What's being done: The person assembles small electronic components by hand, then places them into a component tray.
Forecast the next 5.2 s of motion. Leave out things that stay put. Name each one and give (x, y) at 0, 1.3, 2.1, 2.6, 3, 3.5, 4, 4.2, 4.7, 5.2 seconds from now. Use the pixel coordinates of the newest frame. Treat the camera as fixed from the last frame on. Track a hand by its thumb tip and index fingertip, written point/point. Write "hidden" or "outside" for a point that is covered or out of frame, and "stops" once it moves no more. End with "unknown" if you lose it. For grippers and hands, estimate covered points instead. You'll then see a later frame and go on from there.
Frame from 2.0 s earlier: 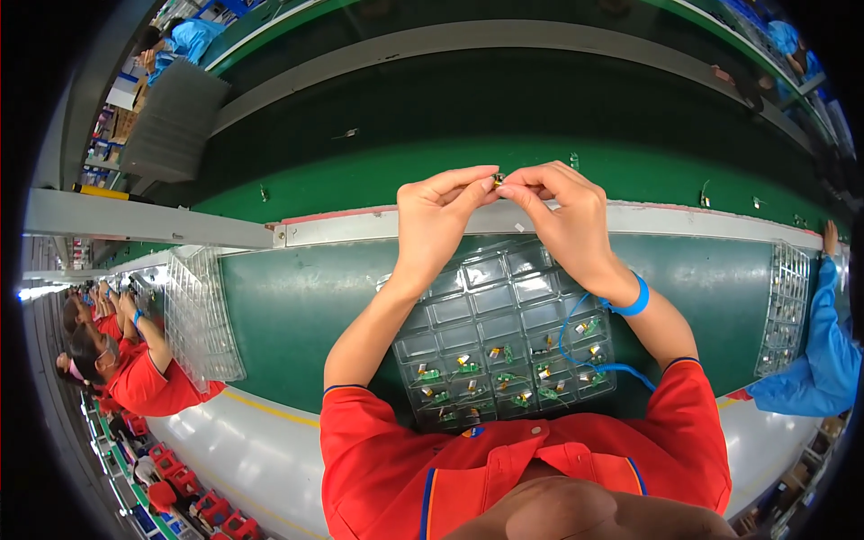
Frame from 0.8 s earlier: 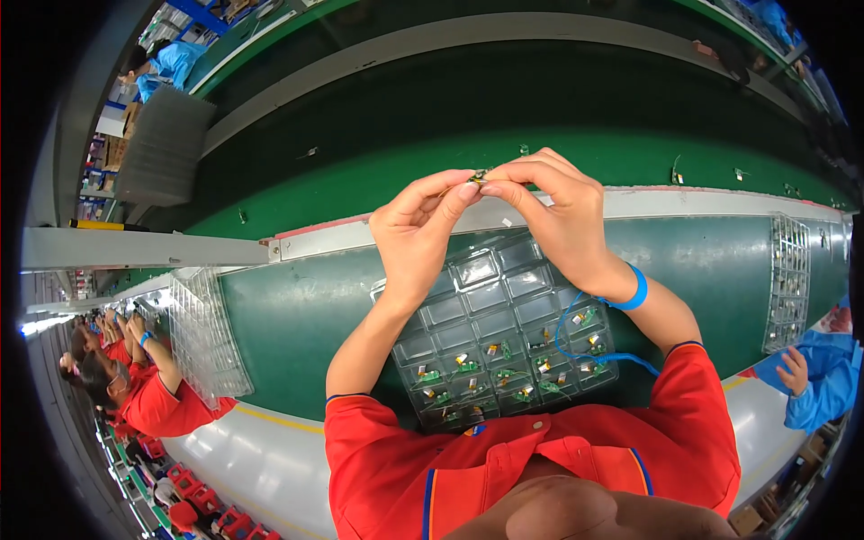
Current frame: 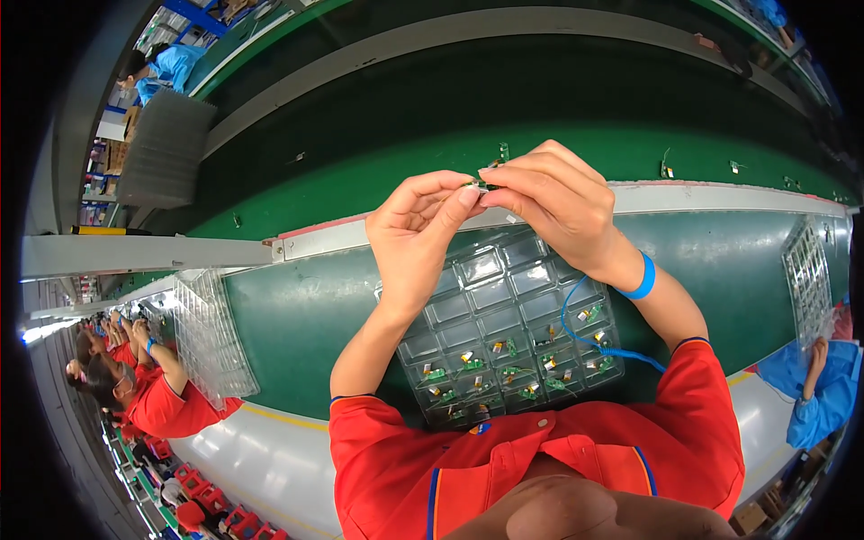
small green circuit board with wire: (479, 186) (492, 206) (485, 208) (488, 199) (485, 199) (488, 200) (486, 190) (464, 191) (315, 198) (214, 228)
left hand: (466, 194)/(462, 177) (471, 212)/(478, 190) (467, 209)/(472, 188) (469, 204)/(472, 181) (464, 208)/(468, 180) (465, 207)/(475, 182) (457, 201)/(462, 187) (447, 195)/(449, 192) (264, 164)/(252, 166) (309, 166)/(297, 169)
right hand: (493, 198)/(494, 172) (501, 222)/(492, 199) (494, 223)/(486, 201) (493, 217)/(488, 196) (498, 213)/(490, 187) (498, 217)/(489, 189) (497, 195)/(488, 181) (479, 188)/(472, 181) (327, 197)/(322, 185) (436, 164)/(423, 155)

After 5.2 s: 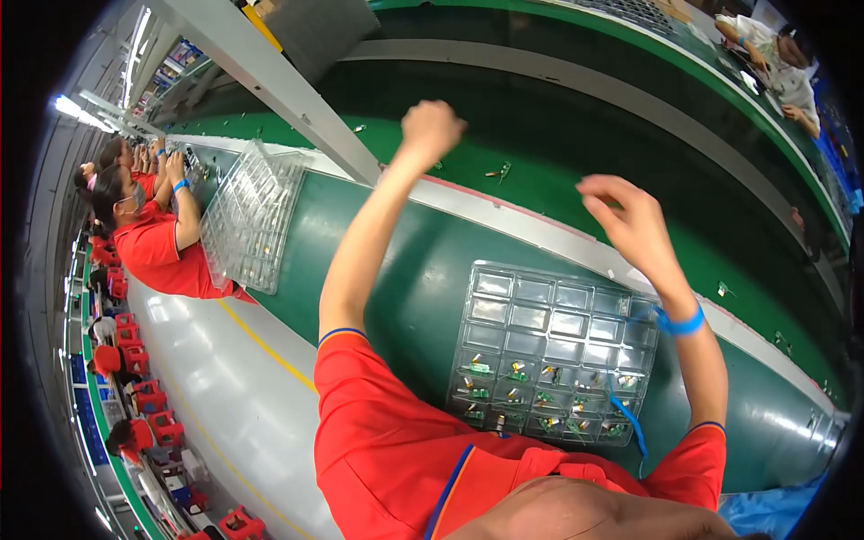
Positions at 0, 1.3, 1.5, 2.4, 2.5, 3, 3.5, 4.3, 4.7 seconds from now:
small green circuit board with wire: hidden (624, 235) (625, 230) (657, 223) (658, 224) (657, 229) (653, 229) (654, 229) (647, 232)
left hand: (453, 131)/(440, 126) (611, 221)/(616, 224) (614, 235)/(617, 232) stops
right hand: (589, 200)/(580, 187) (630, 237)/(635, 218) (631, 243)/(633, 232) (628, 248)/(629, 243) (627, 249)/(630, 246) (625, 249)/(639, 233) (623, 254)/(628, 238) (628, 260)/(638, 244) (620, 260)/(634, 243)

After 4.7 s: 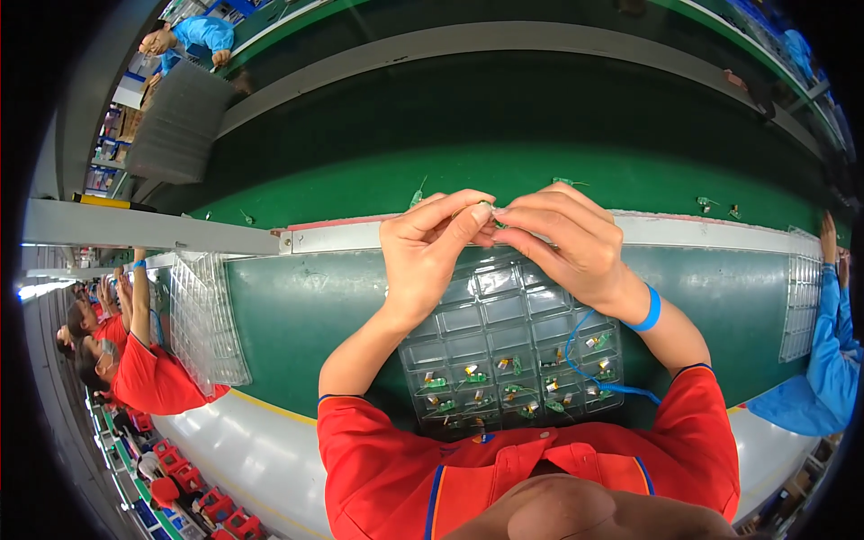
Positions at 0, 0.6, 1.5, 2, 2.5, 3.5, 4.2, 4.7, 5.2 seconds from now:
small green circuit board with wire: (491, 212) (485, 224) (319, 216) stops
small green circuit board with wire: (417, 197) (417, 197) (444, 182) (517, 207) (517, 211) (527, 210) (527, 205) (441, 192) (365, 184)
small green circuit board with wire: (563, 181) (563, 181) (563, 181) (563, 181) (563, 181) (563, 181) (563, 181) (563, 181) (463, 188)
left hand: (482, 211)/(489, 199) (479, 215)/(487, 205) (438, 178)/(433, 171) (514, 197)/(515, 188) (498, 208)/(504, 194) (500, 210)/(500, 196) (505, 201)/(506, 193) (397, 175)/(392, 163) (429, 183)/(431, 174)
right hand: (506, 235)/(507, 213) (500, 232)/(497, 212) (513, 228)/(511, 209) (537, 201)/(536, 187) (530, 227)/(532, 213) (526, 224)/(535, 201) (521, 215)/(524, 199) (516, 207)/(517, 204) (511, 215)/(513, 201)

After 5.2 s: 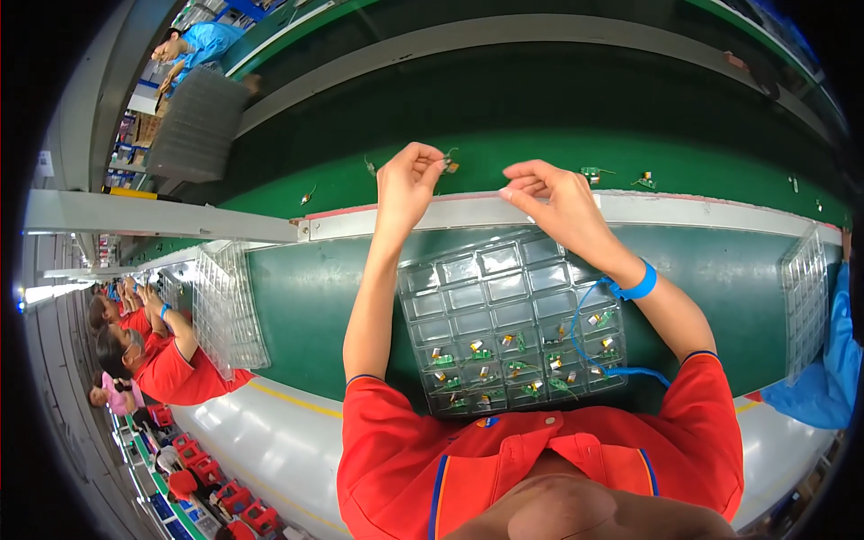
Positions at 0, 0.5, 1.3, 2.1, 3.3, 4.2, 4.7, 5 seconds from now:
small green circuit board with wire: (447, 162) (517, 167) (518, 176) (532, 166) (424, 166) (382, 170) stops
small green circuit board with wire: (591, 174) (591, 174) (591, 174) (591, 174) (591, 174) (527, 169) (515, 188) (518, 188)
left hand: (432, 168)/(433, 160) (489, 173)/(492, 163) (495, 179)/(499, 169) (492, 177)/(490, 166) (426, 162)/(422, 158) (513, 170)/(515, 159) (503, 189)/(509, 173) (505, 193)/(512, 174)
right hand: (508, 192)/(510, 180) (527, 180)/(526, 164) (524, 193)/(526, 184) (518, 193)/(526, 168) (524, 167)/(529, 149) (533, 175)/(532, 160) (531, 198)/(532, 190) (533, 196)/(536, 189)

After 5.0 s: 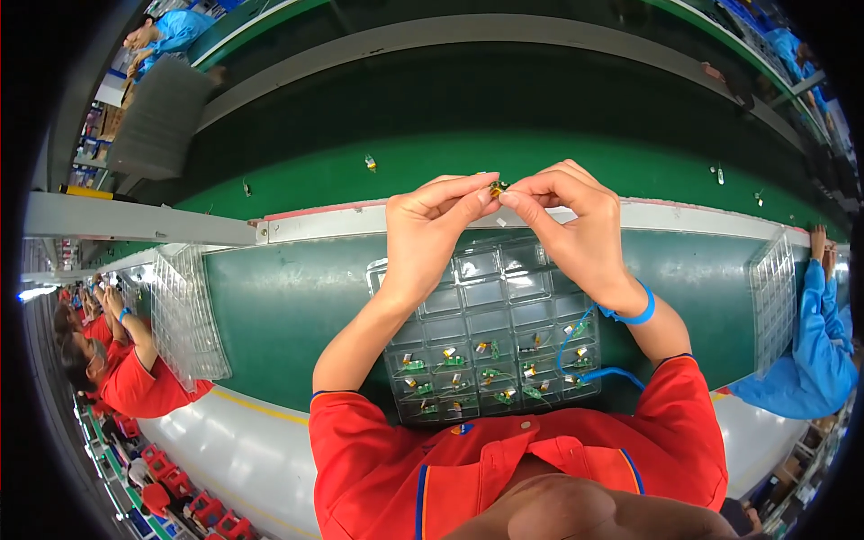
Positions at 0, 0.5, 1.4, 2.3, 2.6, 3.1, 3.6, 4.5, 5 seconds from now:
small green circuit board with wire: (497, 190) (502, 191) (512, 185) (523, 151) (518, 152) (506, 155) (485, 160) stops
small green circuit board with wire: (597, 181) (597, 181) (597, 181) (597, 181) (415, 191) (493, 181) (486, 187) (510, 182) (540, 179)
left hand: (484, 195)/(492, 176) (487, 201)/(490, 180) (490, 188)/(489, 174) (398, 164)/(394, 158) (416, 177)/(413, 176) (493, 188)/(489, 178) (473, 183)/(477, 168) (482, 194)/(486, 175) (487, 194)/(487, 174)
right hand: (513, 200)/(517, 193) (512, 206)/(515, 194) (511, 198)/(515, 178) (525, 154)/(529, 145) (524, 167)/(526, 149) (508, 180)/(505, 169) (507, 193)/(508, 183) (514, 201)/(514, 189) (520, 201)/(533, 169)

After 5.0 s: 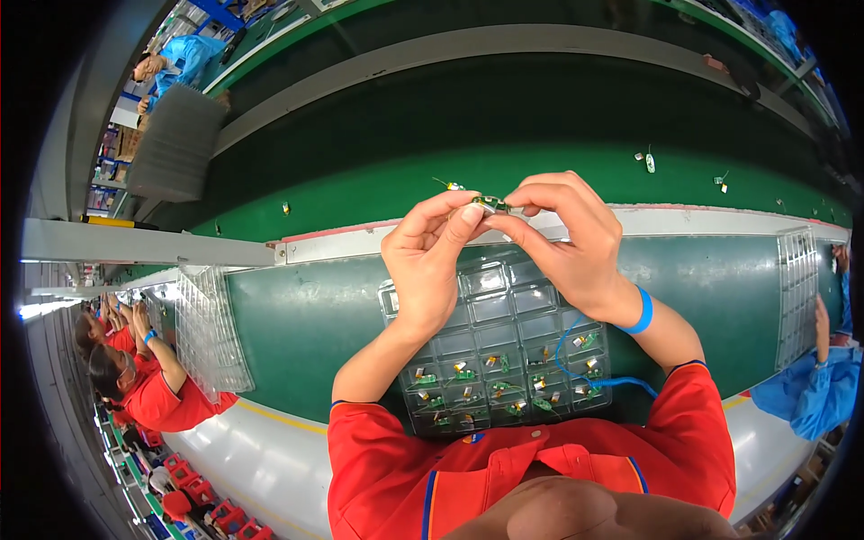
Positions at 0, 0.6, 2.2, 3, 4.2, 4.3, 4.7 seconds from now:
small green circuit board with wire: (491, 204) (497, 213) hidden (297, 214) stops
small green circuit board with wire: (649, 162) (649, 162) (598, 156) (524, 185) (499, 223) (511, 218) (543, 200)
left hand: (472, 213)/(471, 195) (480, 223)/(476, 204) (357, 164)/(361, 151) (518, 212)/(516, 179) (508, 205)/(517, 190) (514, 204)/(525, 187) (522, 220)/(529, 188)
right hand: (503, 218)/(510, 187) (508, 225)/(509, 207) (606, 159)/(614, 157) (520, 208)/(529, 198) (534, 218)/(536, 209) (542, 210)/(541, 204) (549, 209)/(546, 201)

